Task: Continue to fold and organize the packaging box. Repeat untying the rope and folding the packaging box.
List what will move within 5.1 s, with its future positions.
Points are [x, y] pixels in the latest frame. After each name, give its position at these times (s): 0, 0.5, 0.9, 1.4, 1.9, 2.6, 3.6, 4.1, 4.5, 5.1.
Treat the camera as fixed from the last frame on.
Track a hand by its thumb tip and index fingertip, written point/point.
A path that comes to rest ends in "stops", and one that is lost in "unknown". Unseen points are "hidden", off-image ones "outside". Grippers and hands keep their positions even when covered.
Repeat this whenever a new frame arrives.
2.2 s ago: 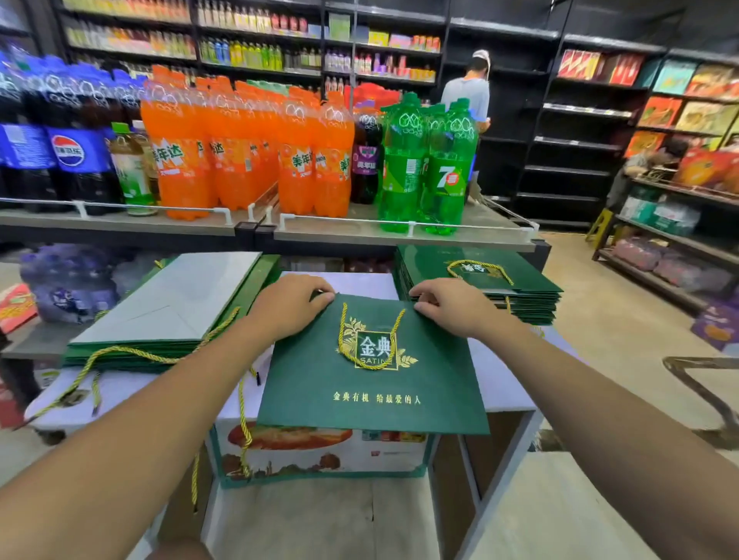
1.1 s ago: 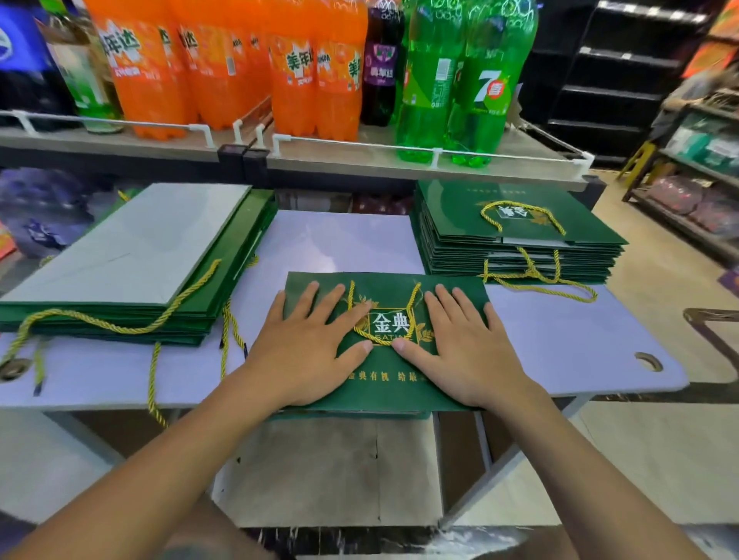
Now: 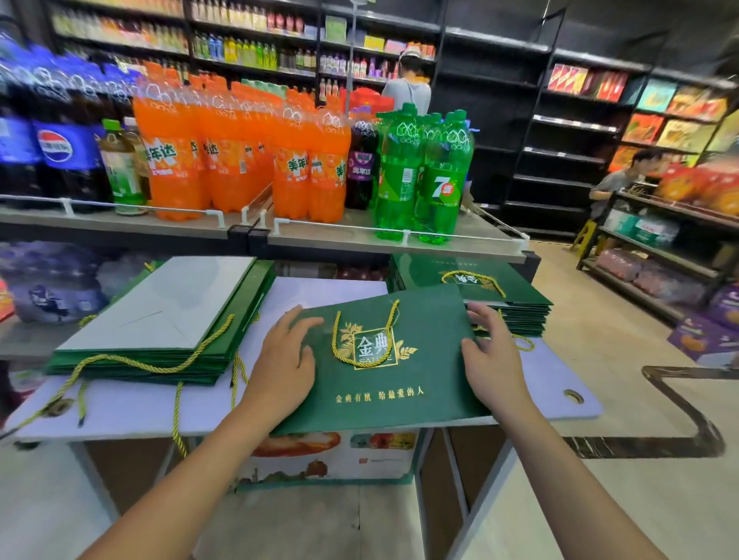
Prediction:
green paper gift bag with gold rope handles: [381, 358] [425, 250] [473, 218] [466, 273] [462, 271] [467, 277] stops
green paper gift bag with gold rope handles: [167, 304] [167, 304] [167, 304] [167, 304] [167, 304] [173, 309] [251, 326] [303, 354] [327, 386] [345, 400]
left hand: [304, 350]/[323, 321] [325, 277]/[332, 260] [397, 229]/[402, 222] [412, 276]/[403, 292] [403, 270]/[394, 270] [235, 315]/[207, 295] [286, 348]/[275, 314] [283, 436]/[321, 370] [306, 487]/[340, 406] [314, 505]/[362, 435]
right hand: [469, 339]/[464, 306] [522, 242]/[525, 222] [539, 222]/[546, 206] [517, 280]/[519, 267] [508, 272]/[510, 261] [355, 347]/[348, 331] [313, 336]/[328, 296] [344, 357]/[337, 334] [374, 410]/[366, 375] [401, 470]/[391, 406]

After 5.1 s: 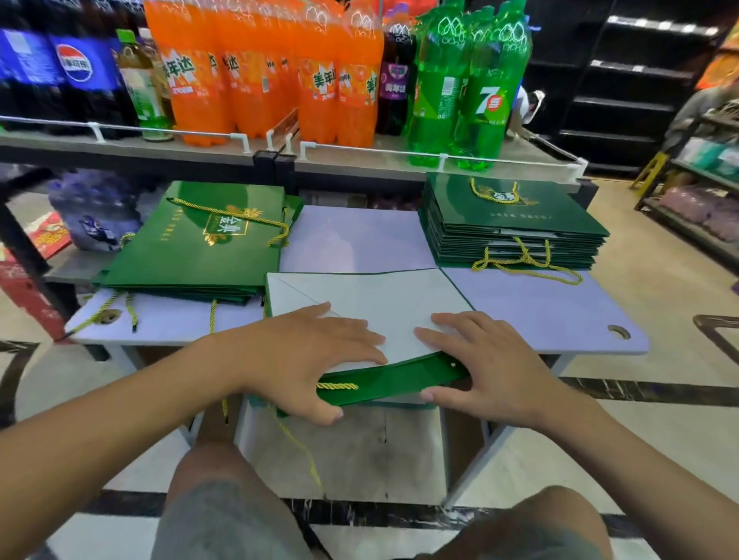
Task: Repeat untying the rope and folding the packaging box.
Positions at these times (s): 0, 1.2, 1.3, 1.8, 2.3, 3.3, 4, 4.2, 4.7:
green paper gift bag with gold rope handles: [372, 327] [412, 310] [417, 311] [418, 307] [412, 307] [409, 306] [408, 305] [412, 305] [420, 307]
left hand: [340, 412]/[387, 354] [337, 347]/[335, 346] [367, 317]/[385, 306] [444, 326]/[459, 314] [453, 369]/[448, 295] [451, 360]/[454, 327] [452, 345]/[453, 325] [449, 334]/[451, 323] [447, 335]/[451, 324]
right hand: [425, 388]/[418, 330] [452, 363]/[452, 319] [453, 363]/[452, 319] [474, 355]/[462, 328] [443, 329]/[440, 329] [478, 343]/[469, 338] [477, 328]/[463, 320] [484, 319]/[476, 317] [478, 334]/[470, 333]

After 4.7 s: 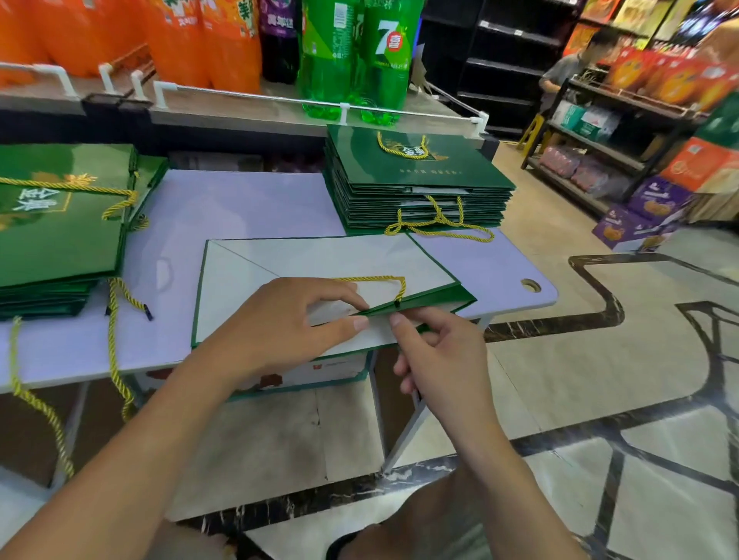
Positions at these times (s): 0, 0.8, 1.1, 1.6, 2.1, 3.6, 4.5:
green paper gift bag with gold rope handles: [327, 291] [326, 291] [329, 295] [331, 296] [330, 297] [326, 293] [341, 254]
left hand: [364, 319]/[368, 305] [371, 339]/[371, 312] [345, 266]/[362, 256] [367, 257]/[367, 262] [376, 240]/[378, 241] [278, 229]/[294, 228] [286, 250]/[303, 284]
right hand: [400, 313]/[390, 313] [408, 327]/[398, 357] [395, 373]/[393, 330] [346, 394]/[358, 322] [355, 397]/[363, 324] [355, 349]/[344, 315] [326, 320]/[330, 312]

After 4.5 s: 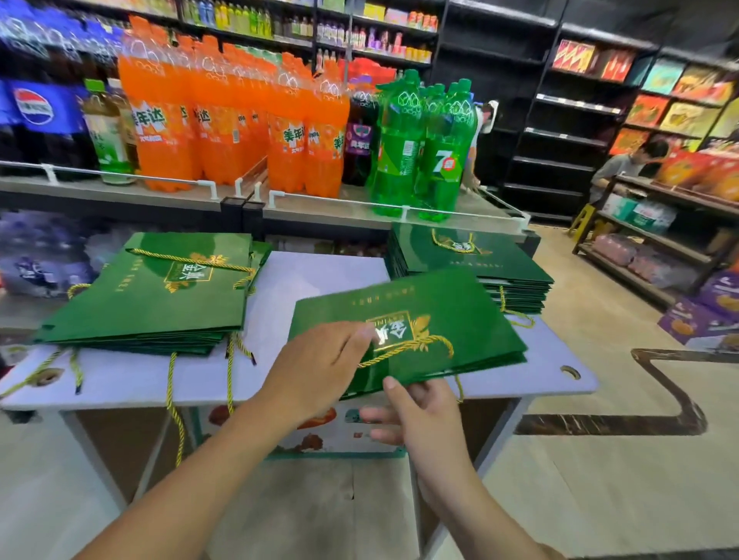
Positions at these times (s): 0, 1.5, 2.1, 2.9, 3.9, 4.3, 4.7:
green paper gift bag with gold rope handles: [404, 329] [388, 361] [384, 358] [375, 362] [386, 332] [442, 216] [477, 207]
left hand: [369, 324]/[373, 350] [402, 331]/[388, 332] [393, 320]/[379, 324] [356, 353]/[346, 319] [300, 330]/[297, 287] [350, 229]/[357, 211] [416, 204]/[400, 206]
right hand: [388, 379]/[391, 374] [364, 463]/[378, 390] [379, 388]/[375, 368] [393, 368]/[404, 332] [488, 325]/[483, 299] [538, 220]/[539, 208] [544, 215]/[551, 203]

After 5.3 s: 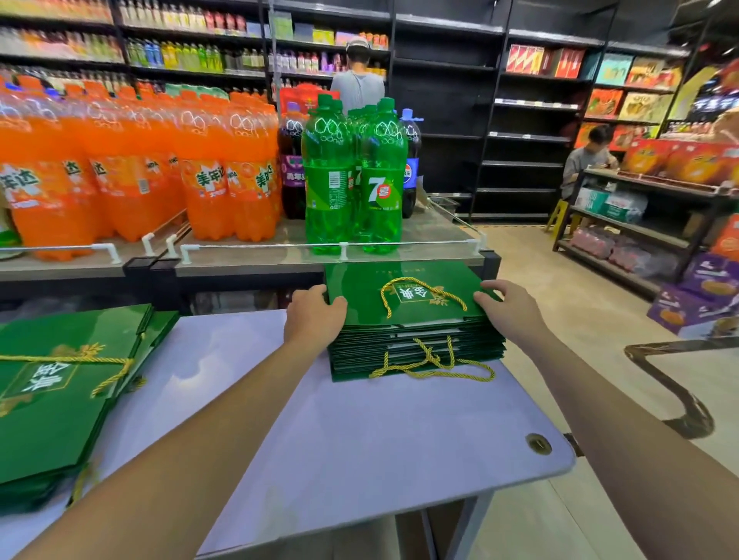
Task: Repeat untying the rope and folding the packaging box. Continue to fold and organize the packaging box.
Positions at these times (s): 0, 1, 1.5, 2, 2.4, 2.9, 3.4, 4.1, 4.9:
green paper gift bag with gold rope handles: [40, 387] [55, 391] [85, 378] [49, 314] [144, 320] [286, 442] [299, 436] [291, 445] [295, 450]
green paper gift bag with gold rope handles: hidden hidden [148, 405] [88, 377] [22, 378] stops
left hand: [340, 300]/[338, 310] [71, 486]/[88, 419] [39, 475]/[54, 395] outside outside/[25, 389] outside/[197, 540] outside/[250, 546] outside/[283, 529] outside/[333, 507]
right hand: [477, 293]/[482, 285] [235, 418]/[233, 406] [209, 404]/[217, 384] [114, 386]/[136, 340] [206, 268]/[191, 288] [381, 476]/[376, 437] [247, 465]/[252, 454] [358, 406]/[355, 436] [356, 521]/[345, 505]

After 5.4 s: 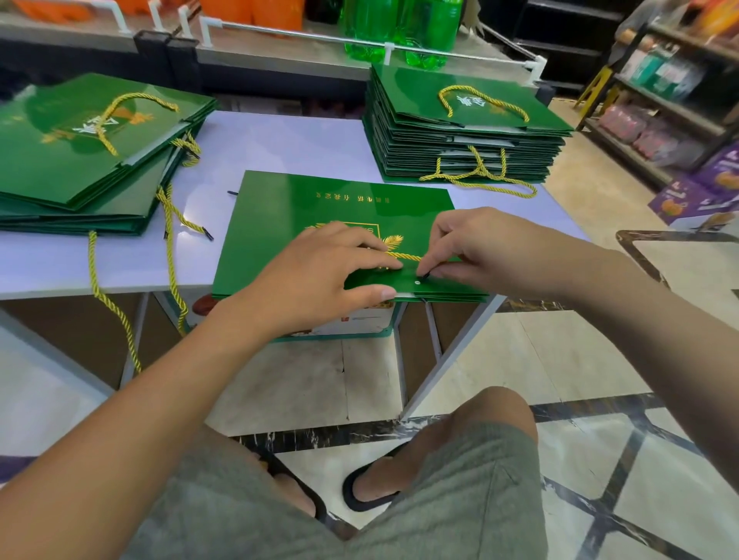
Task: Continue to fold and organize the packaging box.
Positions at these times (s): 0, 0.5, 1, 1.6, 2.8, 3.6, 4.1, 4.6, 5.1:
green paper gift bag with gold rope handles: [346, 237] [331, 236] [325, 233] [328, 230] [332, 231] [329, 235] [325, 235] [323, 212] [353, 53]
left hand: [392, 288]/[398, 260] [386, 269]/[391, 251] [373, 249]/[381, 250] [369, 241]/[379, 248] [351, 278]/[341, 215] [353, 283]/[323, 202] [353, 283]/[327, 194] [283, 246]/[283, 222] outside/[233, 36]
right hand: [430, 275]/[415, 274] [407, 256]/[389, 249] [415, 236]/[402, 226] [396, 241]/[387, 259] [388, 190]/[386, 190] [330, 201]/[357, 214] [323, 185]/[356, 207] [384, 261]/[370, 228] outside/[449, 51]

